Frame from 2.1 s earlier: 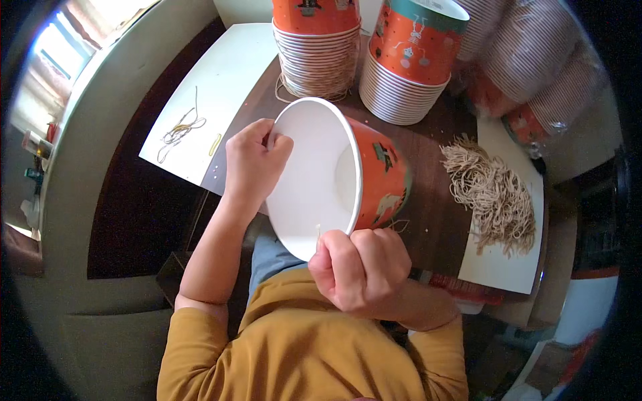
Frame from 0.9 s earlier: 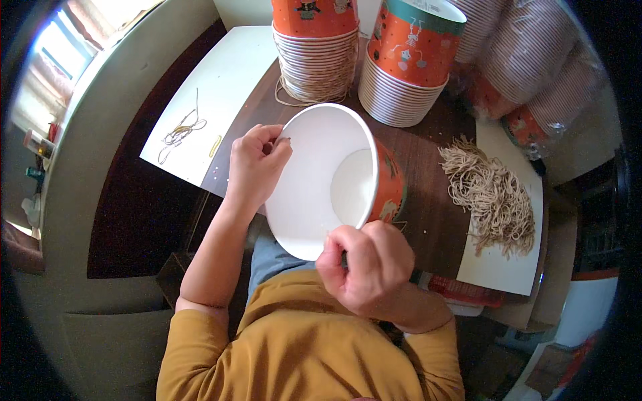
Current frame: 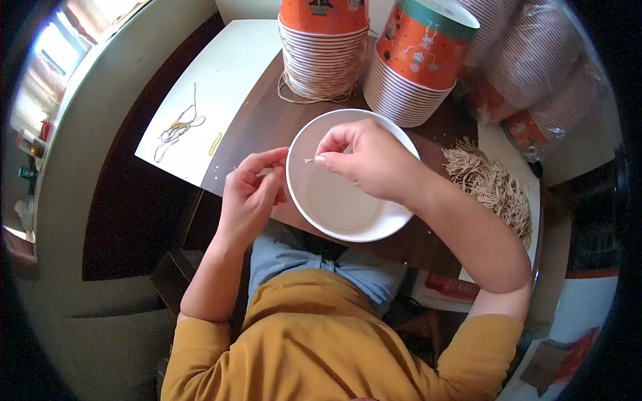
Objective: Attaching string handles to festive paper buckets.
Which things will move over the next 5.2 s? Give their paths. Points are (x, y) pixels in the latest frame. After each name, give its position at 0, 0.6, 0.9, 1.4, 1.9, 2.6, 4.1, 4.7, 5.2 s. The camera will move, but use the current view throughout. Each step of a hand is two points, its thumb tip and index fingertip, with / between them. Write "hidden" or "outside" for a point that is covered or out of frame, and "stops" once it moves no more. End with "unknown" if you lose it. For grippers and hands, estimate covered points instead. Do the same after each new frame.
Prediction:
orange paper bucket with green band: (351, 180) (351, 179) (352, 179) (353, 179) (351, 178) (372, 184) (318, 146) (292, 140) (285, 145)
beige twine string: (314, 160) (304, 156) (304, 159) (299, 158) (308, 168) (316, 216) (312, 222) (296, 214) (302, 209)
left hand: (280, 168)/(288, 152) (285, 164)/(290, 152) (287, 165)/(292, 155) (288, 163)/(294, 155) (257, 169)/(262, 172) (316, 214)/(321, 209) (308, 219)/(309, 215) (290, 210)/(285, 205) (298, 222)/(294, 215)
right hand: (318, 160)/(321, 162) (307, 155)/(309, 160) (308, 157)/(312, 162) (303, 156)/(307, 163) (348, 209)/(353, 182) (314, 230)/(319, 229) (330, 218)/(330, 207) (310, 206)/(295, 198) (316, 199)/(302, 200)

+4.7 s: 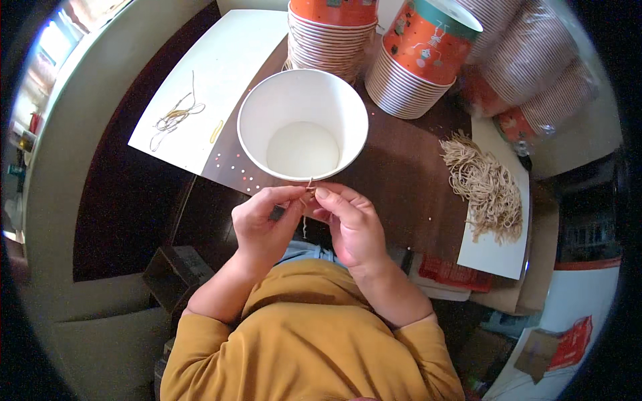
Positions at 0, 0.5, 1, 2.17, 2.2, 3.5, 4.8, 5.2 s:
orange paper bucket with green band: (303, 126) (296, 130) (311, 126) (313, 116) (313, 117) (275, 124) (388, 164) (398, 169)
beige twine string: (308, 199) (315, 194) (311, 193) (288, 186) (287, 186) (286, 198) (377, 142) (392, 170)
left hand: (302, 196)/(297, 191) (312, 208)/(310, 200) (297, 197)/(300, 191) (278, 191)/(279, 185) (277, 191)/(278, 184) (283, 216)/(280, 215) (334, 127)/(335, 121) (376, 116)/(376, 102)
right hand: (323, 191)/(307, 184) (328, 185)/(313, 186) (329, 185)/(326, 189) (298, 184)/(294, 172) (298, 184)/(295, 171) (296, 181)/(296, 173) (390, 154)/(381, 159) (398, 109)/(370, 91)

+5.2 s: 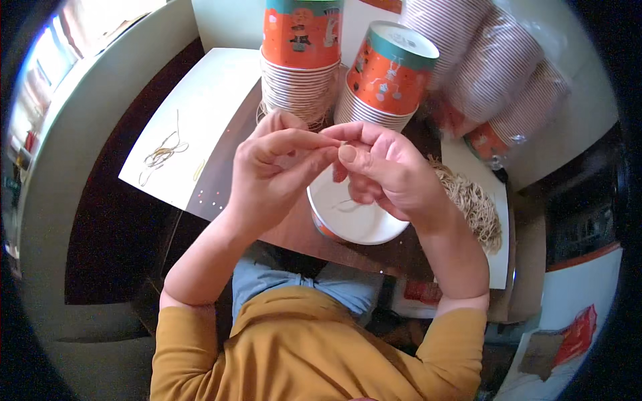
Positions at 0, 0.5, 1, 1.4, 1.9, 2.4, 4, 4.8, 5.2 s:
orange paper bucket with green band: (356, 211) (356, 211) (356, 211) (362, 196) (360, 196) (360, 196) (354, 207) (346, 212) (341, 194)
beige twine string: (346, 204) (328, 192) (317, 190) (317, 194) (315, 191) (308, 194) (310, 233) (312, 242) (307, 235)
left hand: (330, 158)/(330, 145) (291, 196)/(298, 182) (297, 200)/(301, 186) (298, 199)/(303, 185) (298, 201)/(304, 185) (299, 199)/(299, 191) (298, 242)/(301, 236) (295, 254)/(298, 245) (294, 242)/(291, 234)
right hand: (346, 151)/(325, 135) (334, 191)/(335, 188) (324, 187)/(323, 185) (324, 190)/(323, 188) (323, 188)/(322, 186) (314, 192)/(313, 188) (331, 246)/(329, 230) (319, 270)/(319, 262) (319, 254)/(320, 246)

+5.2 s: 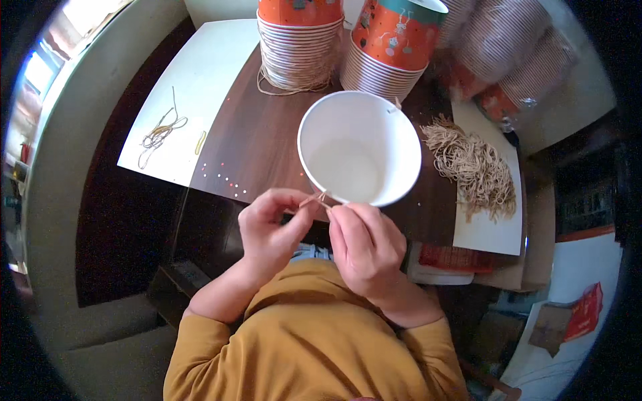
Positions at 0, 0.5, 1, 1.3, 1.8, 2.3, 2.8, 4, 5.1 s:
orange paper bucket with green band: (358, 150) (298, 128) (285, 128) (286, 128) (295, 126) (308, 116) (307, 118) (309, 122) outside
beige twine string: (323, 198) (301, 173) (286, 145) (282, 142) (284, 146) (293, 160) (294, 170) (282, 152) (297, 106)
left hand: (309, 207)/(305, 199) (300, 192)/(296, 187) (297, 192)/(293, 185) (297, 193)/(295, 188) (288, 194)/(283, 189) (293, 190)/(289, 186) (290, 190)/(287, 187) (282, 204)/(272, 208) outside
right hand: (338, 218)/(339, 209) (316, 192)/(308, 185) (317, 182)/(305, 179) (315, 179)/(305, 182) (324, 180)/(312, 181) (315, 198)/(318, 176) (306, 185)/(306, 175) (302, 189)/(302, 181) (367, 21)/outside

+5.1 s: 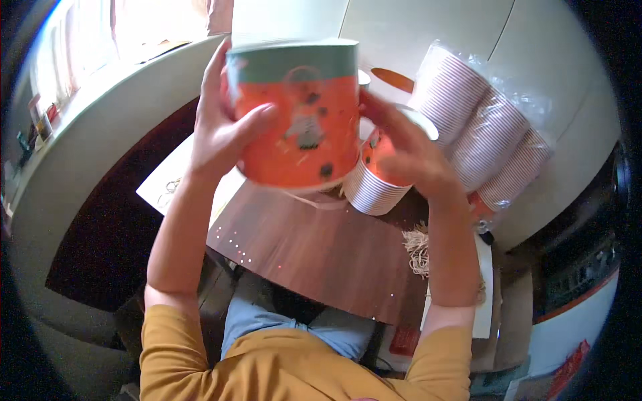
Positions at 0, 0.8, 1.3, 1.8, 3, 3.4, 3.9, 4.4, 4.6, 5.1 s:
orange paper bucket with green band: (296, 114) (333, 96) (337, 111) stops
orange paper bucket with green band: (393, 150) (396, 141) (402, 135) (463, 160) (350, 241) stops
beige twine string: hidden hidden hidden hidden (463, 214) (455, 180) (437, 178) (384, 227) (359, 220) (329, 216)
left hand: (279, 105)/(231, 44) (323, 110)/(297, 80) (395, 188)/(358, 147) (395, 226)/(391, 167) (348, 241)/(357, 227) (455, 179)/(452, 161) (395, 209)/(390, 217) (358, 235)/(350, 242) (354, 229)/(344, 233) (295, 214)/(296, 210)
right hand: (373, 159)/(362, 92) (387, 133)/(402, 122) (409, 114)/(418, 110) (499, 208)/(496, 202) (472, 203)/(471, 206) (456, 135)/(454, 138) (484, 149)/(481, 152) (400, 206)/(393, 173) (359, 227)/(341, 204) (336, 216)/(336, 219)

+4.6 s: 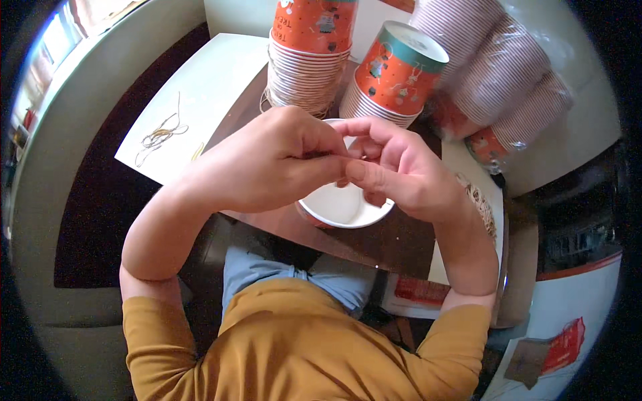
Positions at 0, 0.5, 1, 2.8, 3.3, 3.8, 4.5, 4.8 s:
orange paper bucket with green band: (343, 195) (343, 195) (343, 195) (340, 179) (341, 179) (341, 179) (342, 180) (335, 171)
beige twine string: (351, 157) (317, 151) (310, 150) (304, 152) (303, 158) (303, 158) (297, 154) (306, 166)
left hand: (344, 170)/(332, 175) (275, 153)/(277, 147) (283, 155)/(288, 147) (284, 158)/(290, 155) (283, 158)/(291, 152) (286, 159)/(291, 152) (286, 158)/(292, 151) (258, 164)/(262, 168)
right hand: (349, 169)/(325, 137) (326, 151)/(325, 155) (315, 150)/(317, 155) (309, 154)/(315, 162) (310, 164)/(313, 167) (310, 163)/(312, 166) (303, 157)/(303, 160) (302, 213)/(315, 172)

